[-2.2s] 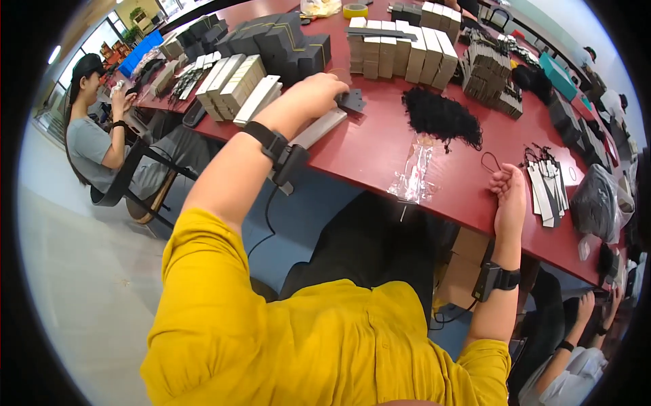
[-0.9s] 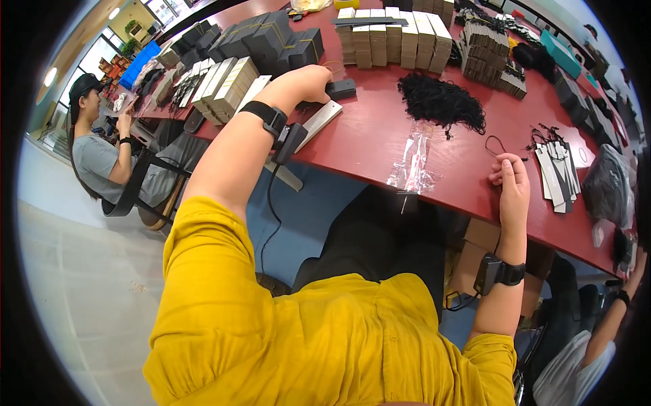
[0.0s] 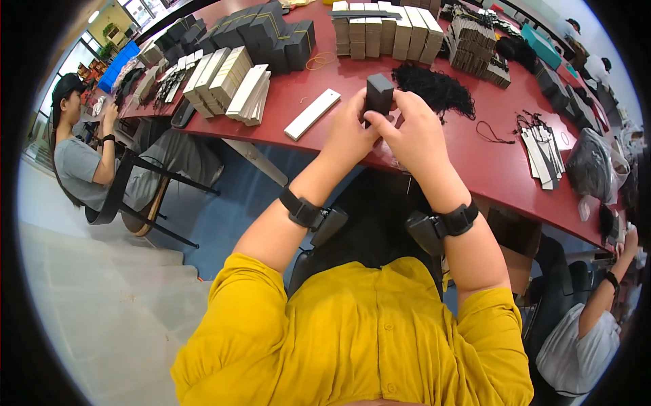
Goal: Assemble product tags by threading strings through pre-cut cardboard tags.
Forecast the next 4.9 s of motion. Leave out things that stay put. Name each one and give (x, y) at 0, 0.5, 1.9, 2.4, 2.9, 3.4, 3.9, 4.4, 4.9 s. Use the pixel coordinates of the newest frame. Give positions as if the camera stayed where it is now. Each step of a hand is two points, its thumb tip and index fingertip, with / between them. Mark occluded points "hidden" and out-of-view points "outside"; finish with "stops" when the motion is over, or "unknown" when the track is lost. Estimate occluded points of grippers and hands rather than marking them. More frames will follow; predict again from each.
stack of dark gray tags: (378, 97) (375, 96) (408, 191) (413, 181) stops
black string loop: (491, 134) (491, 134) (491, 134) (491, 134) (491, 134) (491, 134) (491, 134) (477, 155) (396, 211)
white cardboard tag: (312, 113) (312, 113) (312, 113) (325, 104) (316, 97) (401, 205) (395, 198) (402, 192) (402, 192)
left hand: (386, 118)/(377, 92) (387, 115)/(381, 96) (400, 200)/(397, 183) (335, 125)/(328, 110) (312, 109)/(305, 91) (399, 207)/(403, 205) (396, 197)/(399, 200) (380, 215)/(387, 207) (392, 207)/(399, 210)
right hand: (376, 116)/(389, 102) (375, 113)/(390, 111) (402, 206)/(408, 191) (406, 197)/(419, 196) (412, 218)/(419, 216) (406, 205)/(408, 200) (445, 178)/(449, 181) (476, 162)/(477, 164) (402, 238)/(401, 234)

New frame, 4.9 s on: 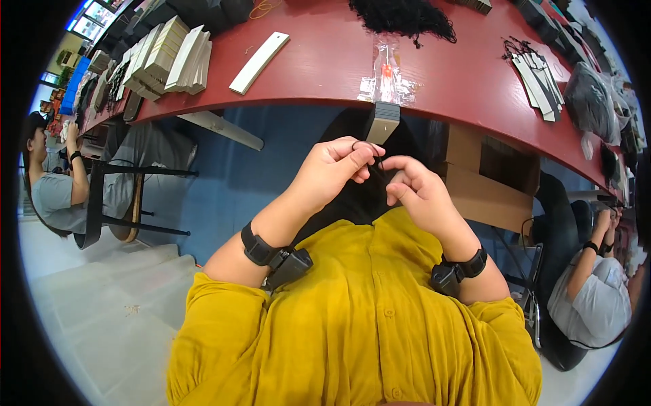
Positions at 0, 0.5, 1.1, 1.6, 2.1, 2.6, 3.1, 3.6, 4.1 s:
black string loop: (374, 155) hidden hidden hidden hidden hidden (382, 187) (378, 166) (371, 141)
left hand: (369, 151)/(380, 153) (348, 173)/(351, 171) (312, 184)/(314, 176) (346, 182)/(336, 183) (382, 212)/(377, 205) (372, 207)/(385, 192) (363, 189)/(368, 186) (377, 185)/(378, 179) (346, 146)/(351, 142)
right hand: (389, 186)/(387, 182) (378, 213)/(377, 217) (397, 185)/(396, 185) (376, 191)/(373, 189) (377, 210)/(384, 223) (379, 198)/(380, 206) (394, 190)/(398, 198) (374, 195)/(366, 164) (386, 140)/(379, 140)

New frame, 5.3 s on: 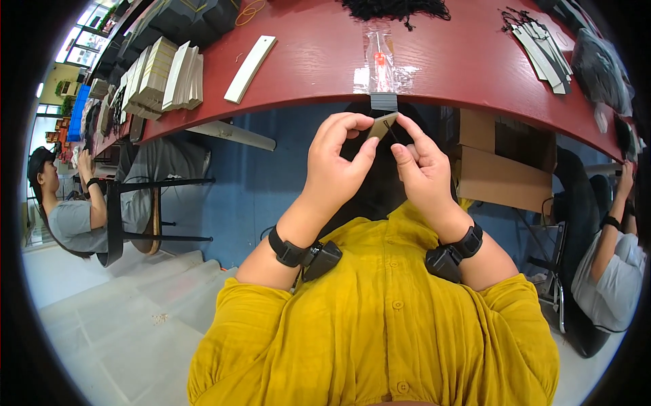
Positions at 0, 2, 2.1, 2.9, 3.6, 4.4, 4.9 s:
black string loop: (392, 132) hidden hidden (399, 172) (393, 174) (410, 153) (501, 21)
white cardboard tag: (380, 128) hidden hidden hidden (427, 196) (452, 141) (527, 33)
white cardboard tag: (249, 68) (249, 68) (249, 68) (249, 68) (249, 68) (253, 52) (258, 56)
left hand: (370, 142)/(368, 120) (366, 179)/(361, 184) (363, 180)/(356, 185) (389, 201)/(387, 198) (377, 159)/(377, 162) (265, 75)/(255, 56) (261, 68)/(245, 57)
right hand: (393, 149)/(397, 120) (387, 164)/(392, 207) (388, 163)/(396, 211) (391, 157)/(386, 200) (416, 202)/(428, 195) (472, 156)/(477, 124) (539, 53)/(545, 62)

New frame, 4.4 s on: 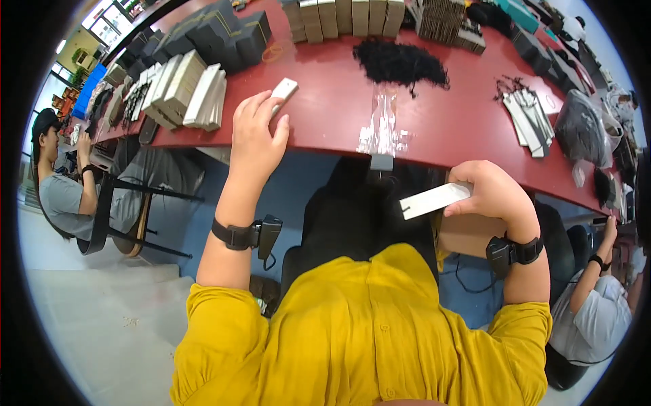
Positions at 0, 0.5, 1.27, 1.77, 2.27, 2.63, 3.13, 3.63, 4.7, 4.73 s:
black string loop: (398, 208) (495, 96) hidden hidden hidden hidden hidden hidden hidden hidden
white cardboard tag: (435, 200) (516, 106) hidden hidden hidden hidden hidden hidden hidden hidden
white cardboard tag: (280, 95) (281, 98) (372, 195) (377, 177) (377, 177) (377, 177) (377, 177) (377, 177) (378, 182) (379, 182)
black string loop: hidden hidden hidden hidden (452, 62) (466, 106) (410, 199) (383, 203) (386, 190) (386, 191)
left hand: (285, 118)/(279, 98) (280, 109)/(268, 95) (371, 192)/(375, 189) (351, 188)/(343, 195) (330, 241)/(349, 247) outside/(568, 391) (411, 205)/(423, 215) (388, 219)/(391, 227) (365, 207)/(370, 175) (366, 205)/(369, 176)
right hand: (451, 214)/(458, 188) (523, 125)/(528, 132) (387, 201)/(390, 187) (427, 134)/(435, 132) (464, 64)/(466, 69) (482, 112)/(485, 113) (417, 219)/(420, 216) (383, 213)/(373, 208) (386, 202)/(393, 176) (386, 202)/(393, 176)

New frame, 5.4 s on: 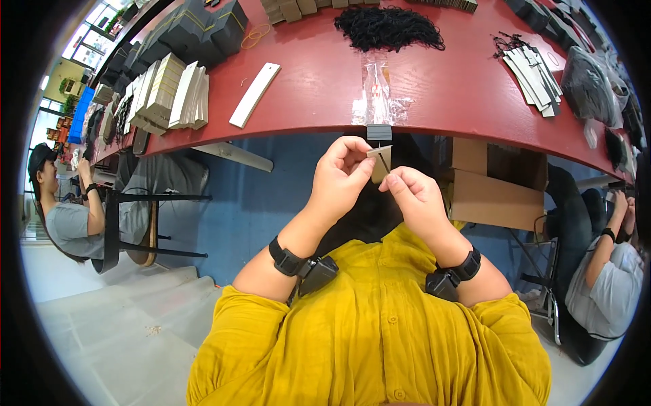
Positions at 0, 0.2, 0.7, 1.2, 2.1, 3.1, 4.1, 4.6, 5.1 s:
white cardboard tag: (379, 162) (384, 164) (388, 182) (371, 170) hidden (391, 212) (457, 142) hidden hidden
white cardboard tag: (254, 94) (254, 94) (254, 94) (254, 94) (254, 94) (254, 94) (254, 94) (246, 75) (379, 161)
left hand: (371, 162)/(368, 152) (373, 169)/(371, 160) (385, 155)/(384, 159) (384, 185)/(394, 187) (383, 222)/(383, 216) (375, 202)/(370, 203) (319, 139)/(316, 140) (247, 92)/(234, 73) (373, 164)/(379, 163)
right hand: (388, 178)/(384, 188) (388, 176)/(383, 188) (396, 168)/(401, 188) (390, 195)/(389, 186) (385, 218)/(378, 218) (396, 183)/(375, 214) (451, 153)/(464, 138) (484, 121)/(491, 98) (386, 159)/(388, 153)

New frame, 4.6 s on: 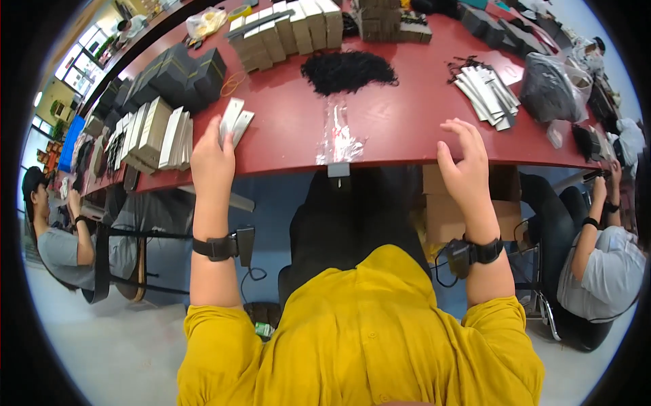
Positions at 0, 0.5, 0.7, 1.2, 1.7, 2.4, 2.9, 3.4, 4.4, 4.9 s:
white cardboard tag: (230, 119) (347, 194) (346, 201) (343, 191) (344, 193) (338, 188) stops
black string loop: hidden hidden hidden hidden hidden (353, 64) (351, 58) (353, 64) (366, 7) (378, 196)
left hand: (231, 134)/(220, 117) (344, 196)/(350, 195) (345, 198)/(351, 195) (345, 187)/(352, 190) (345, 196)/(349, 199) (343, 205)/(341, 194) (334, 210)/(335, 197) (335, 219)/(338, 206) (321, 219)/(326, 209) (369, 231)/(370, 236)
right hand: (442, 147)/(446, 125) (354, 191)/(355, 186) (352, 195)/(354, 190) (366, 154)/(374, 147) (353, 91)/(328, 73) (357, 62)/(359, 58) (351, 52)/(354, 51) (357, 58)/(359, 56) outside (393, 164)/(381, 168)

